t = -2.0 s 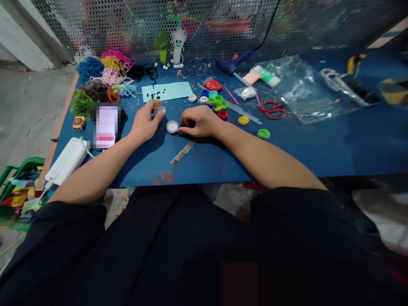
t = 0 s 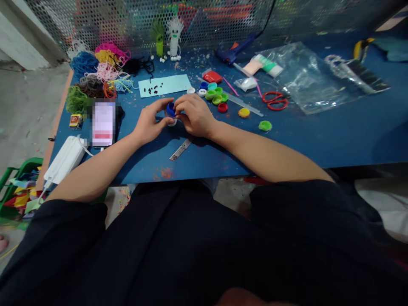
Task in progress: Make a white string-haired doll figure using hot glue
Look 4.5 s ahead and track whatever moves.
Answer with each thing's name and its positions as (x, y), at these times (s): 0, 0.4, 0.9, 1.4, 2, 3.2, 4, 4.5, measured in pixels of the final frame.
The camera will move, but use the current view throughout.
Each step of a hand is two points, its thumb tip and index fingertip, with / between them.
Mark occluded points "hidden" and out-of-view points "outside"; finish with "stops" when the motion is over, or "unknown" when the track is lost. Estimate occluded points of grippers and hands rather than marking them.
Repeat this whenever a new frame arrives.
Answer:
green bottle cap: (265, 126) (265, 126) (265, 126) (265, 126) (265, 126) (265, 126) (251, 113) (252, 110)
green bottle cap: (218, 92) (218, 92) (218, 92) (218, 92) (211, 93) (273, 113) (259, 113) (258, 116)
left hand: (173, 120)/(174, 101) (173, 120)/(171, 108) (174, 123)/(170, 117) stops
right hand: (175, 116)/(172, 117) (175, 116)/(172, 116) (214, 95)/(219, 90) (220, 105)/(232, 93) (217, 96)/(216, 97) (267, 121)/(273, 118) (255, 118)/(263, 118) (236, 71)/(236, 76)

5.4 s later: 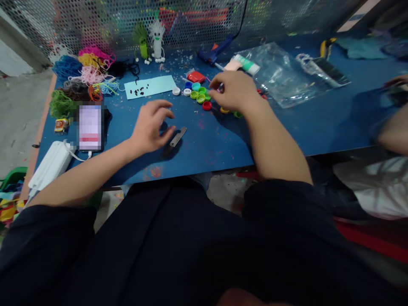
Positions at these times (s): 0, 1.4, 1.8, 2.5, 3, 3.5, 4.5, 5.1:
green bottle cap: (238, 115) hidden hidden hidden hidden hidden (240, 114) (240, 106)
left hand: (174, 130)/(175, 120) (219, 143)/(206, 133) (141, 107)/(135, 114) (148, 110)/(143, 120) (152, 113)/(147, 121) (152, 112)/(146, 120) (157, 117)/(152, 113) (158, 124)/(157, 109)

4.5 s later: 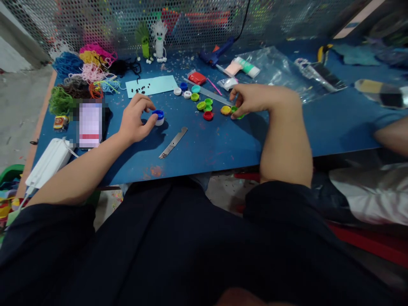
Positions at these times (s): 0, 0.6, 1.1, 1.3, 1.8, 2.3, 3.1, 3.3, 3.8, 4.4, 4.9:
blue bottle cap: (158, 115) (158, 114) (157, 113) (154, 110) (157, 114) (153, 110) stops
green bottle cap: (234, 110) (234, 110) (234, 110) (234, 110) (234, 110) (235, 94) (167, 120) (164, 117) (161, 114) (162, 117) (164, 124)
green bottle cap: (240, 115) (241, 107) (241, 100) (240, 93) (243, 103) (247, 110) stops
metal utility knife: (173, 143) (173, 143) (173, 143) (173, 143) (173, 143) (173, 143) (173, 143) (170, 148) (172, 137) (165, 125) (166, 130)
left hand: (158, 116)/(153, 112) (159, 123)/(157, 108) (158, 122)/(158, 106) (155, 119)/(156, 105) (159, 122)/(160, 115) (157, 119)/(155, 110) (169, 118)/(168, 115) (162, 114)/(165, 112) (162, 114)/(163, 108) (162, 117)/(165, 113) (168, 124)/(165, 122)
right hand: (233, 118)/(231, 101) (240, 108)/(236, 97) (241, 95)/(231, 94) (240, 87)/(229, 90) (237, 109)/(232, 98) (233, 98)/(234, 89) (173, 133)/(179, 127) (178, 144)/(176, 137) (176, 139)/(170, 140) (167, 126)/(172, 130) (167, 129)/(175, 133)

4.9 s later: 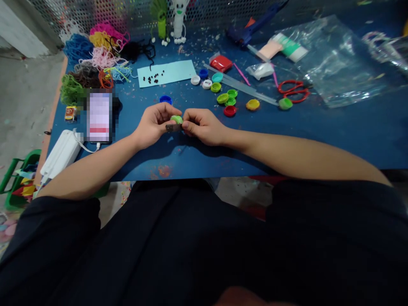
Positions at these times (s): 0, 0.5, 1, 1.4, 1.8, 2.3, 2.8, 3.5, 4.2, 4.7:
green bottle cap: (177, 120) (181, 111) (176, 112) (176, 116) (177, 120) (178, 122) (179, 129) (178, 120) stops
metal utility knife: (178, 128) (182, 117) (182, 119) (181, 118) (180, 126) (178, 129) (195, 95) (187, 127) (182, 127) (181, 127)
left hand: (182, 121)/(179, 117) (188, 116)/(179, 111) (182, 113)/(178, 107) (185, 120)/(177, 121) (184, 126)/(179, 125) (185, 117)/(177, 128) (188, 130)/(178, 134) (190, 118)/(180, 125) (187, 129)/(181, 131) (189, 128)/(181, 129)
right hand: (181, 127)/(189, 130) (190, 111)/(194, 117) (187, 121)/(190, 126) (185, 119)/(191, 128) (181, 129)/(187, 133) (180, 133)/(190, 135) (202, 97)/(207, 105) (190, 128)/(183, 116) (189, 131)/(187, 123) (191, 129)/(185, 120)

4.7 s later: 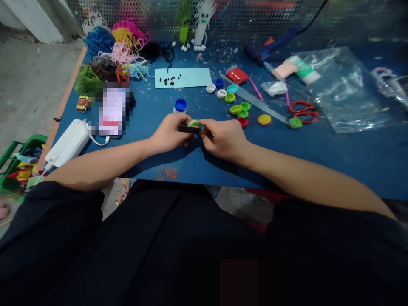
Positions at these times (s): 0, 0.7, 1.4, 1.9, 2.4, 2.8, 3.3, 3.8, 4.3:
green bottle cap: (194, 125) (193, 141) (198, 140) (189, 123) (194, 127) (201, 123) (203, 118) (202, 120) (194, 122)
metal utility knife: (193, 130) (203, 160) (223, 140) (215, 135) (208, 133) (216, 130) (220, 126) (216, 127) (210, 128)
left hand: (201, 132)/(193, 132) (201, 151)/(190, 146) (203, 150)/(191, 142) (194, 130)/(189, 128) (201, 132)/(194, 132) (192, 129)/(189, 122) (183, 136)/(186, 132) (154, 73)/(183, 77) (196, 128)/(193, 122)
right hand: (202, 133)/(196, 124) (197, 148)/(203, 149) (209, 139)/(212, 145) (197, 136)/(202, 137) (193, 139)/(199, 129) (199, 134)/(203, 128) (199, 126)/(202, 125) (198, 128)/(201, 126) (197, 136)/(199, 127)

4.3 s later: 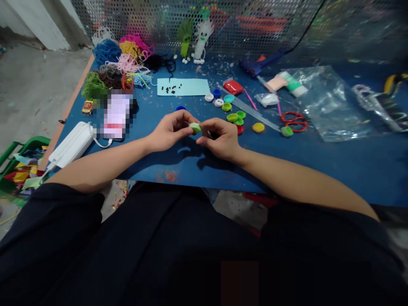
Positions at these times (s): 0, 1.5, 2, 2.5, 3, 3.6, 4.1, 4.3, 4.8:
green bottle cap: (194, 128) (192, 132) (197, 158) (194, 131) (194, 132) (194, 135) (191, 138) (194, 133) (194, 144)
metal utility knife: (209, 133) (195, 138) (215, 107) (197, 137) (197, 137) (241, 90) (197, 150) (200, 153) (208, 156)
left hand: (197, 133)/(194, 127) (201, 143)/(190, 138) (206, 162)/(195, 156) (201, 142)/(193, 136) (204, 141)/(195, 138) (201, 144)/(192, 141) (203, 145)/(189, 144) (204, 142)/(192, 140) (201, 148)/(190, 147)
right hand: (197, 141)/(199, 132) (198, 137)/(200, 150) (220, 114)/(216, 130) (200, 138)/(200, 149) (199, 136)/(199, 149) (240, 102)/(227, 113) (199, 143)/(195, 141) (197, 142)/(197, 141) (193, 152)/(201, 150)

